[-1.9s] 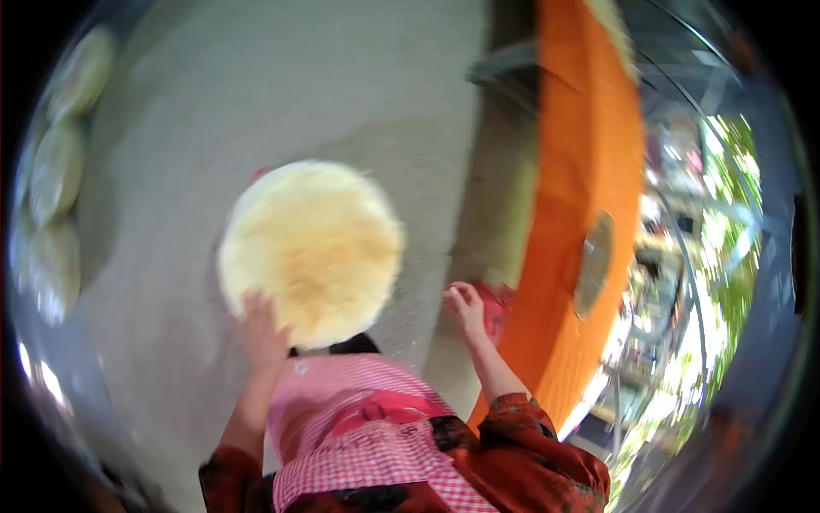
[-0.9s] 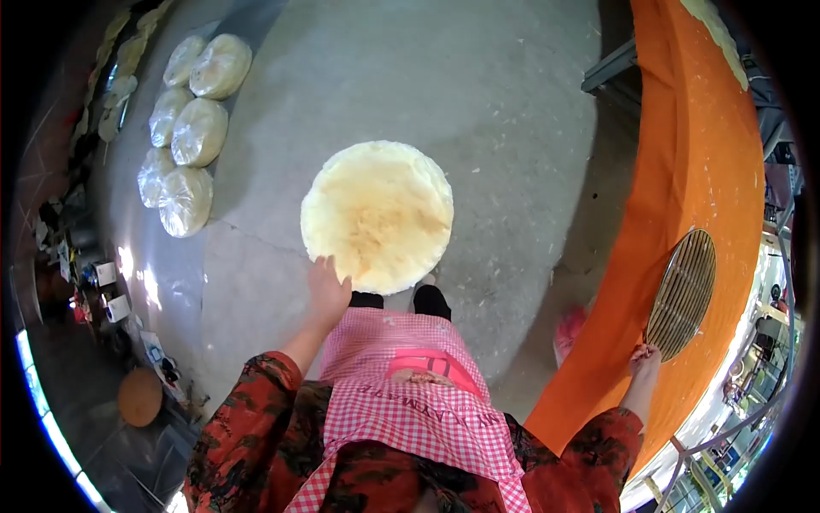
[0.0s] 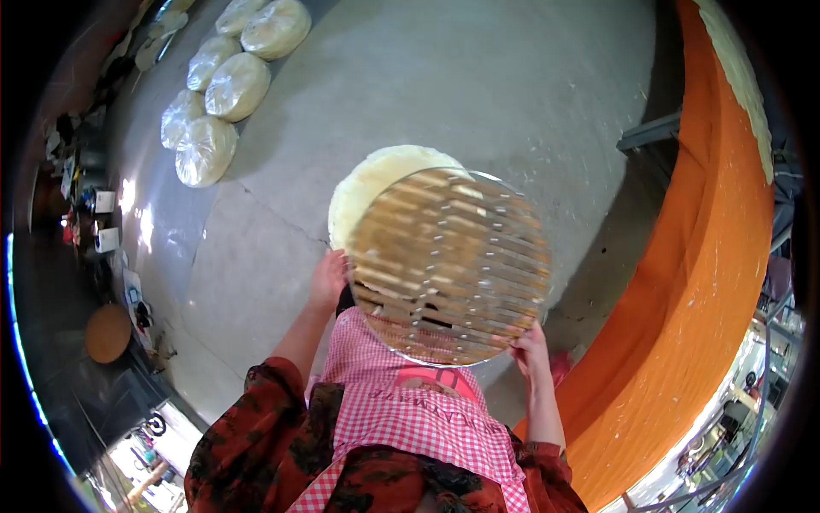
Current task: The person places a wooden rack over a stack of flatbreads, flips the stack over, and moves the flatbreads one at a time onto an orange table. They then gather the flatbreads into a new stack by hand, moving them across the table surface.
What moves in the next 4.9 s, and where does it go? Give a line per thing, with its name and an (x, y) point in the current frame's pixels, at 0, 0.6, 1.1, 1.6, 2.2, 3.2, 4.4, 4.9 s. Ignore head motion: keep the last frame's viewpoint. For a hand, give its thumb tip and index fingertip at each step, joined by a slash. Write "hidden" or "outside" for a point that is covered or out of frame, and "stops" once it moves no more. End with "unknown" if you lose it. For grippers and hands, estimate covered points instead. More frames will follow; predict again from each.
round slatted wooden rack: (448, 267) (393, 233) (403, 221) (400, 214) (408, 215) (470, 181) stops
left hand: (328, 254)/(343, 253) (320, 247)/(328, 241) (332, 242)/(324, 231) (391, 264)/(384, 213) unknown
right hand: (515, 345)/(522, 316) (476, 282)/(467, 256) (481, 259)/(484, 245) (454, 240)/(466, 210) (430, 243)/(438, 215) (701, 284)/(715, 278) (752, 101)/(750, 102) (761, 123)/(764, 127)

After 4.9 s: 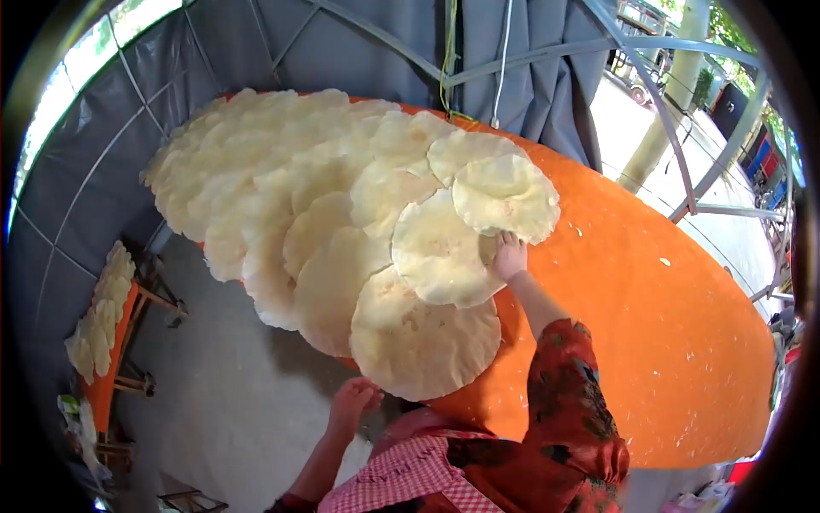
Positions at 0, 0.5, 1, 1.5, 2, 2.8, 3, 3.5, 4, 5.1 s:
stack of pale round flatbreads: (505, 198) (494, 202) (454, 243) (427, 308) (414, 322) (377, 237) (359, 285) (356, 285) (350, 276) (483, 166)
left hand: (368, 388)/(369, 381) (400, 282)/(399, 280) (396, 271)/(402, 270) (348, 347)/(351, 349) (348, 335)/(353, 334) (293, 314)/(295, 316) (296, 315)/(299, 317) (302, 314)/(307, 315) (295, 297)/(302, 296) (433, 173)/(437, 174)
right hand: (497, 249)/(499, 235) (485, 220)/(482, 212) (416, 283)/(418, 262) (391, 339)/(389, 333) (356, 362)/(372, 331) (328, 278)/(328, 268) (315, 317)/(316, 312) (297, 315)/(303, 311) (303, 304)/(309, 291) (458, 181)/(457, 173)

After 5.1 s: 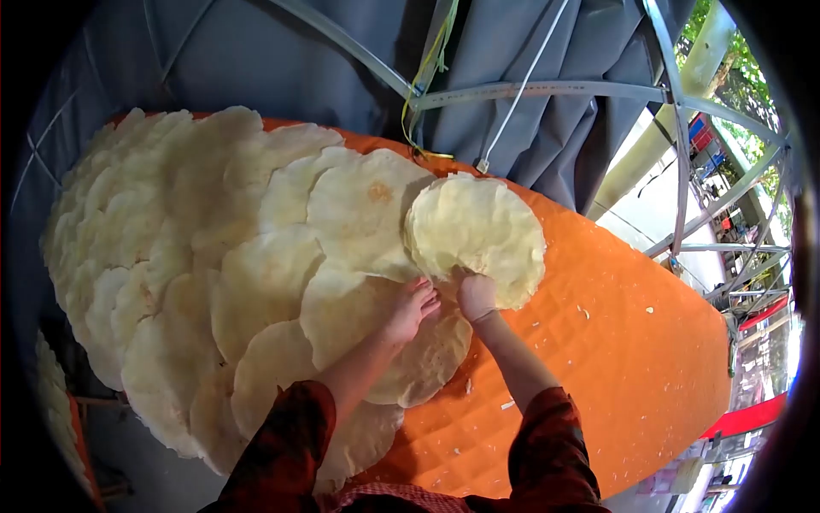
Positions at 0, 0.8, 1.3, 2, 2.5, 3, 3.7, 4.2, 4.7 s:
stack of pale round flatbreads: (475, 239) (392, 163) (375, 213) (385, 309) (386, 327) (346, 336) (288, 425) (265, 422) (243, 452)
left hand: (426, 285)/(429, 279) (353, 267)/(356, 272) (350, 270)/(351, 264) (318, 380)/(308, 368) (333, 379)/(338, 371) (276, 417)/(260, 400) (249, 443)/(248, 433) (203, 452)/(179, 432) (199, 450)/(196, 446)
right hand: (458, 286)/(456, 274) (405, 221)/(403, 218) (369, 268)/(361, 243) (386, 360)/(382, 354) (373, 398)/(371, 371) (360, 378)/(353, 366) (273, 464)/(271, 449) (264, 452)/(260, 436) (235, 485)/(231, 476)

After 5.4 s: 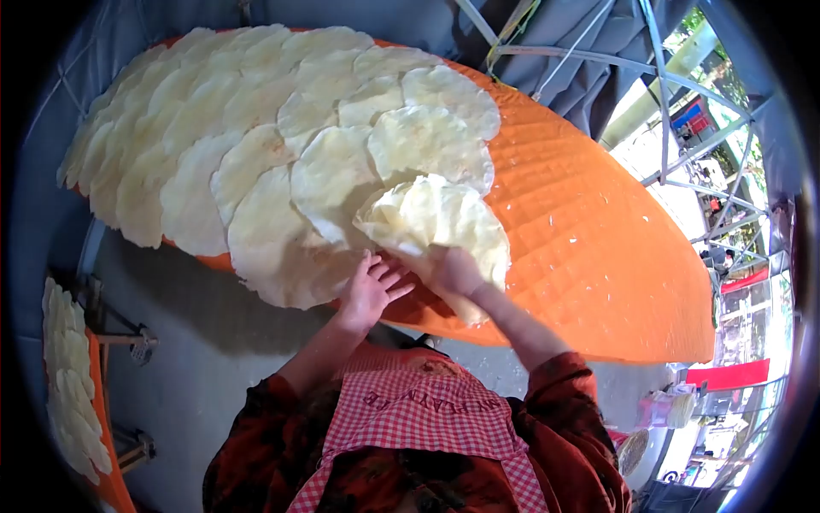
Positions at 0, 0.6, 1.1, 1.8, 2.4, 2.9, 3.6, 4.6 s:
stack of pale round flatbreads: (436, 239) (538, 206) (509, 246) (505, 246) (494, 250) (494, 250) (501, 242) (500, 244)
left hand: (369, 255)/(388, 258) (433, 222)/(464, 231) (466, 252)/(455, 240) (471, 258)/(456, 243) (459, 256)/(449, 246) (464, 255)/(451, 241) (457, 232)/(461, 232) (462, 249)/(460, 236)
right hand: (434, 261)/(436, 254) (528, 273)/(519, 256) (555, 231)/(558, 222) (539, 226)/(546, 212) (508, 198)/(505, 187) (504, 201)/(506, 178) (466, 229)/(478, 226) (461, 228)/(470, 227)

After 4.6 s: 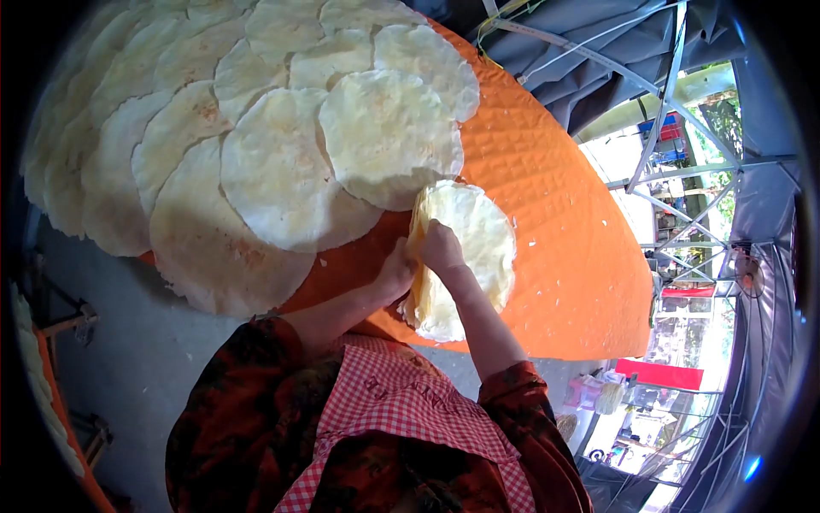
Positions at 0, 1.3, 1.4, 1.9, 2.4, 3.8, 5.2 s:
stack of pale round flatbreads: (461, 260) (463, 260) (463, 260) (488, 247) (460, 256) (495, 281) (510, 275)
left hand: (418, 260)/(416, 243) (411, 261)/(414, 248) (410, 262)/(413, 249) (420, 258)/(411, 248) (435, 245)/(428, 229) (482, 314)/(498, 284) (381, 77)/(375, 74)
right hand: (419, 237)/(430, 235) (411, 241)/(427, 228) (409, 241)/(424, 230) (508, 223)/(512, 200) (513, 290)/(508, 284) (529, 259)/(541, 246) (420, 80)/(417, 74)

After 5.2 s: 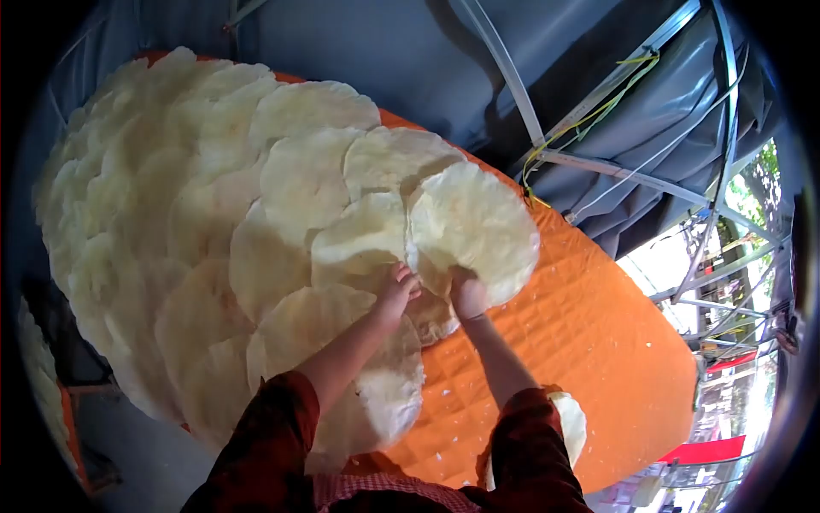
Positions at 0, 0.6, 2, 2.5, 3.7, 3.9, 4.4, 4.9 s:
stack of pale round flatbreads: (473, 235) (472, 226) (336, 357) (279, 419) (478, 219) (426, 243) (398, 269) (401, 269)
left hand: (414, 275)/(408, 263) (368, 341)/(355, 310) (267, 423)/(269, 418) (202, 434)/(198, 429) (270, 328)/(276, 320) (303, 288)/(301, 273) (318, 277)/(316, 272) (318, 254)/(311, 249)
right hand: (460, 272)/(456, 264) (463, 253)/(465, 244) (282, 420)/(287, 403) (234, 468)/(230, 460) (469, 317)/(471, 282) (386, 314)/(378, 300) (357, 325)/(356, 311) (353, 322)/(355, 305)

